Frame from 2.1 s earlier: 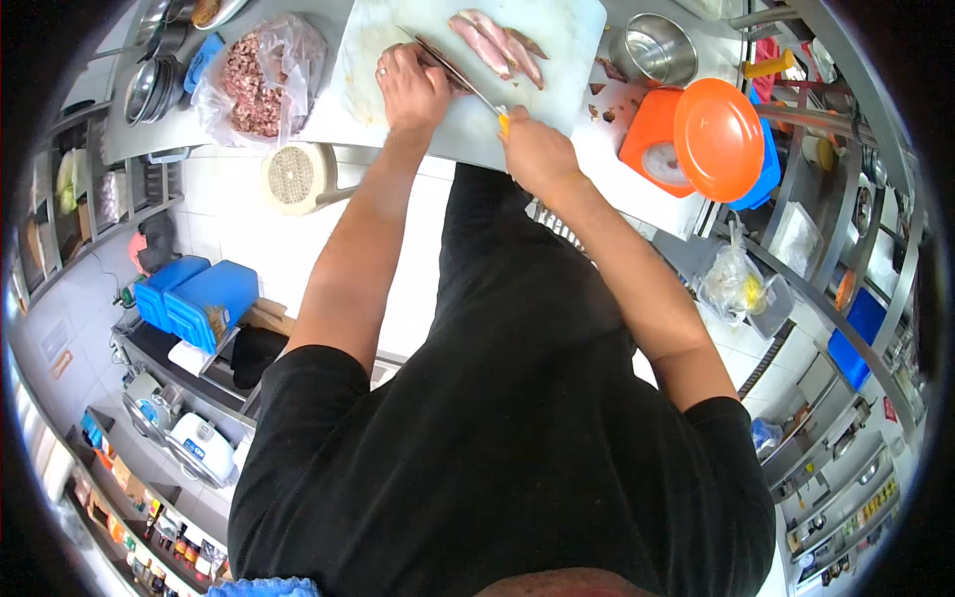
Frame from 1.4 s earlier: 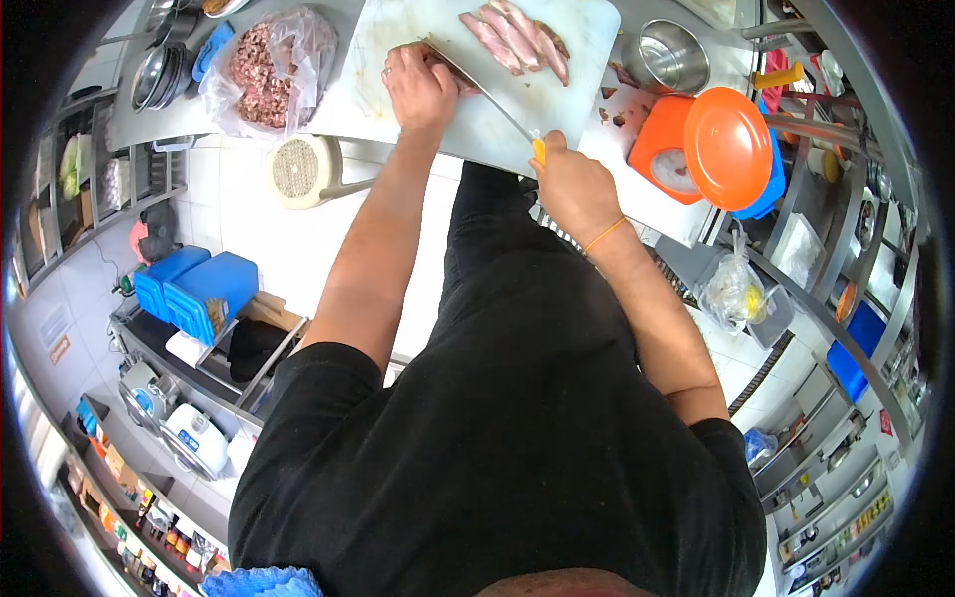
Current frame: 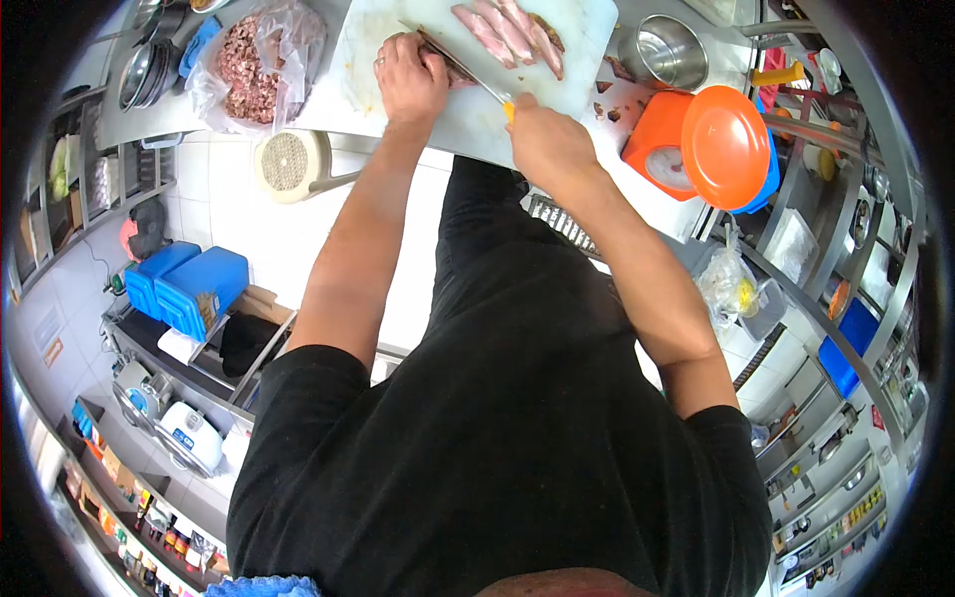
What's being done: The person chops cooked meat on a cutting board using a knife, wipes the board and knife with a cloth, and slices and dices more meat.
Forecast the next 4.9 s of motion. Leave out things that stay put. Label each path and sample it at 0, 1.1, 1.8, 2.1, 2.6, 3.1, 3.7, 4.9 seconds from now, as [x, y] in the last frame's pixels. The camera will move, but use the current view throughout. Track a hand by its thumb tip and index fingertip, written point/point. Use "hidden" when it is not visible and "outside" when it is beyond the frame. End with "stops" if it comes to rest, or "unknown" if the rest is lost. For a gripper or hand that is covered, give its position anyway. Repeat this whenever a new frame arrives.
yellow-handled knife: [477, 81] [495, 92] [494, 110] [490, 109] [470, 83] [472, 84] [499, 99] [461, 82]
right hand: [526, 124]/[529, 121] [529, 141]/[545, 136] [531, 166]/[549, 158] [531, 164]/[547, 158] [514, 124]/[517, 122] [512, 127]/[519, 126] [536, 154]/[556, 148] [503, 125]/[508, 123]

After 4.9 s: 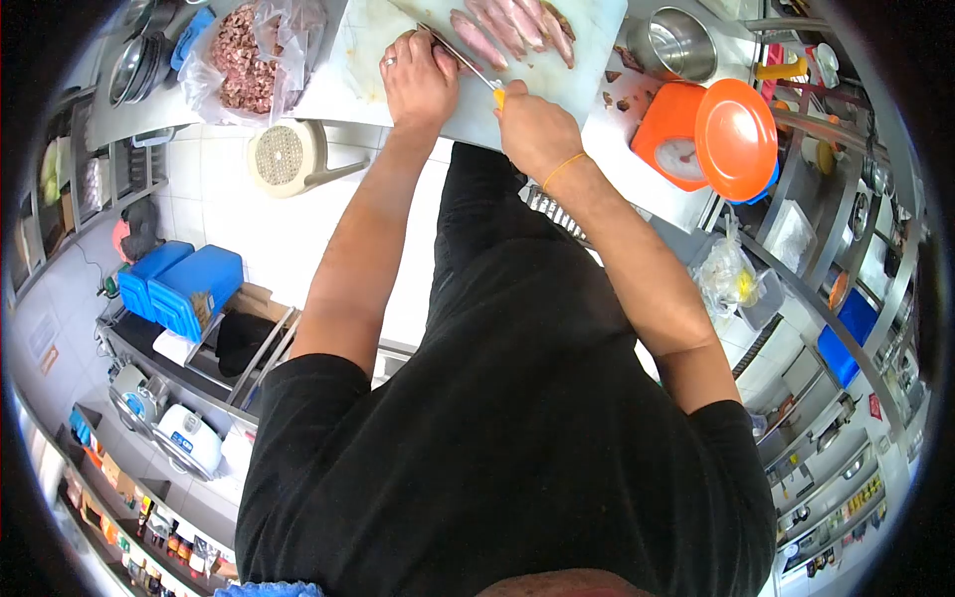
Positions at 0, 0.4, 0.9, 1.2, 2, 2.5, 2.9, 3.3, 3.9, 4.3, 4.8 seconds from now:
yellow-handled knife: [472, 67] [487, 85] [508, 111] [505, 95] [504, 108] [493, 88] [466, 65] [473, 69] [524, 99] [507, 113] [510, 117]
right hand: [514, 112]/[519, 110] [521, 138]/[538, 135] [538, 169]/[560, 163] [536, 150]/[559, 143] [545, 168]/[565, 163] [527, 143]/[551, 135] [496, 114]/[519, 108] [509, 120]/[524, 114] [559, 159]/[580, 150] [546, 174]/[569, 164] [550, 180]/[570, 175]

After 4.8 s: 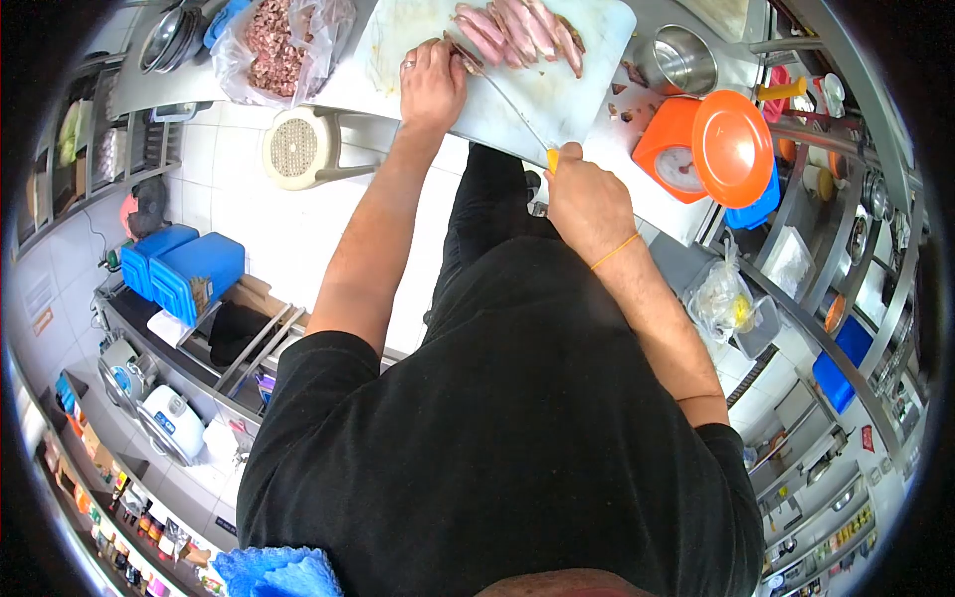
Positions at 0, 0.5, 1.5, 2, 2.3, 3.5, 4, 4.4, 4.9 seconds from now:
yellow-handled knife: [518, 113] [519, 102] [485, 73] [491, 81] [482, 67] [553, 104] [486, 102] [455, 93] [456, 95]
piece of cooked meat: [466, 60] [466, 59] [461, 57] [468, 64] [465, 60] [471, 63] [419, 69] [433, 73] [424, 70]
left hand: [458, 58]/[451, 41] [458, 57]/[450, 41] [457, 57]/[452, 44] [460, 57]/[454, 47] [455, 57]/[452, 47] [461, 71]/[475, 53] [421, 72]/[397, 61] [437, 68]/[411, 54] [441, 91]/[414, 41]
right hand: [552, 175]/[571, 172] [559, 157]/[574, 153] [512, 123]/[534, 117] [522, 134]/[535, 127] [513, 121]/[526, 112] [572, 172]/[591, 169] [504, 162]/[529, 159] [473, 152]/[498, 147] [474, 154]/[501, 147]

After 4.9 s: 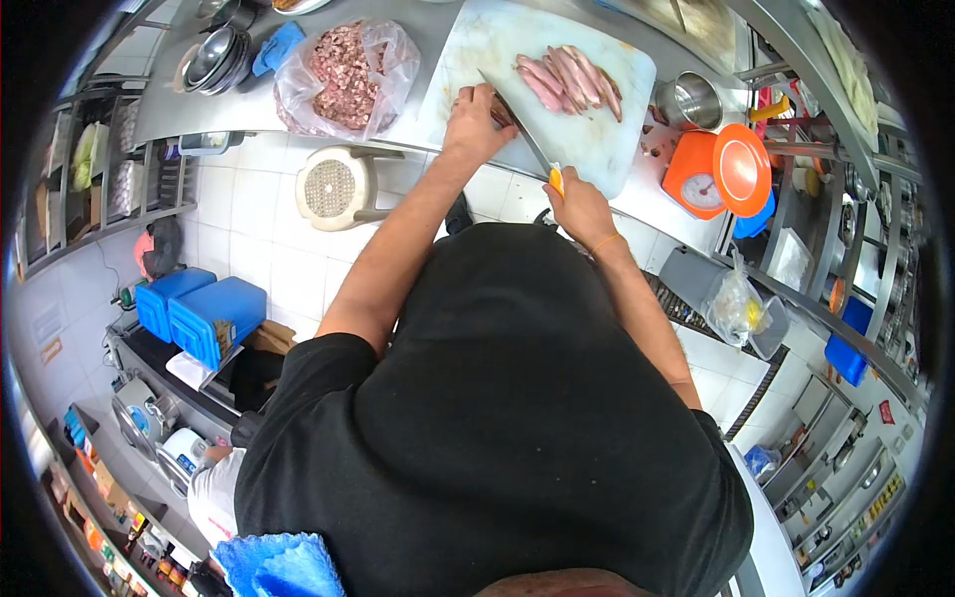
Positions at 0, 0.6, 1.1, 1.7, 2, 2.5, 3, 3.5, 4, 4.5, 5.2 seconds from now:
yellow-handled knife: [528, 137] [534, 141] [530, 128] [500, 105] [515, 114] [534, 138] [496, 106] [521, 129] [528, 132] [526, 134] [510, 127]
left hand: [513, 133]/[488, 86] [488, 105]/[484, 97] [485, 104]/[480, 98] [484, 105]/[480, 98] [485, 105]/[480, 97] [484, 104]/[480, 99] [482, 107]/[479, 103] stops
right hand: [547, 188]/[566, 183] [556, 189]/[574, 183] [556, 173]/[578, 167] [523, 147]/[541, 140] [541, 153]/[560, 145] [561, 182]/[581, 176] [516, 144]/[534, 136] [547, 171]/[568, 162] [555, 173]/[574, 166] [549, 174]/[568, 165] [528, 166]/[548, 161]

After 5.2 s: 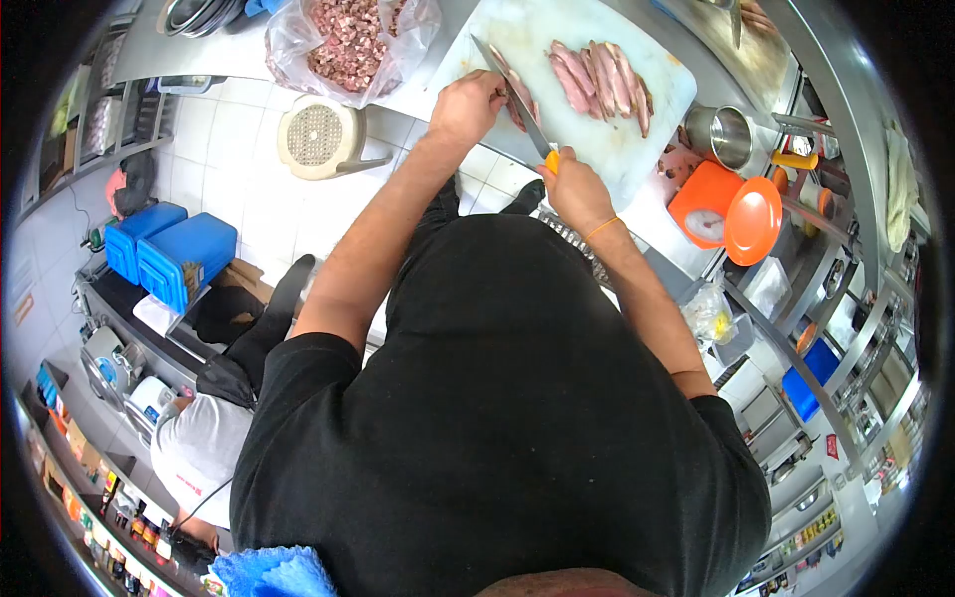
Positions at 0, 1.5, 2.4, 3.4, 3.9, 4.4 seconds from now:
yellow-handled knife: [528, 121] [585, 161] [586, 173] [577, 165] [563, 132] [536, 71]
left hand: [501, 100]/[497, 88] [505, 118]/[525, 107] [525, 125]/[532, 106] [526, 116]/[522, 96] [533, 107]/[528, 99] [532, 107]/[528, 102]
right hand: [539, 168]/[561, 165] [586, 219]/[607, 220] [588, 231]/[607, 231] [581, 227]/[602, 224] [570, 187]/[593, 186] [547, 124]/[568, 121]

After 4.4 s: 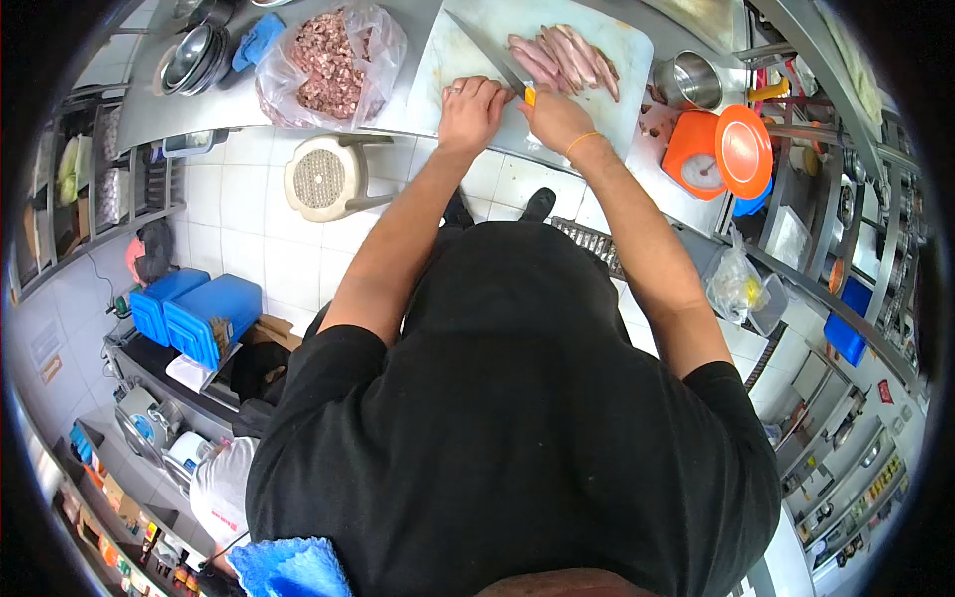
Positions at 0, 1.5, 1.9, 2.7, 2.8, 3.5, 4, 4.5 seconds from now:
yellow-handled knife: [498, 63] [504, 93] [489, 65] [481, 70] [488, 82] [483, 84] [464, 73] [477, 97]
piece of cooked meat: [504, 94] [499, 93] [499, 93] [489, 101] [487, 102] [479, 103] [478, 104] [474, 110]
left hand: [503, 95]/[499, 92] [493, 97]/[491, 90] [493, 97]/[491, 91] [480, 98]/[481, 93] [478, 100]/[476, 94] [468, 107]/[468, 95] stops
right hand: [520, 107]/[540, 101] [524, 135]/[544, 130] [509, 108]/[528, 100] [505, 111]/[524, 102] [516, 125]/[536, 117] [510, 127]/[531, 117] [486, 118]/[505, 109] [499, 147]/[521, 140]

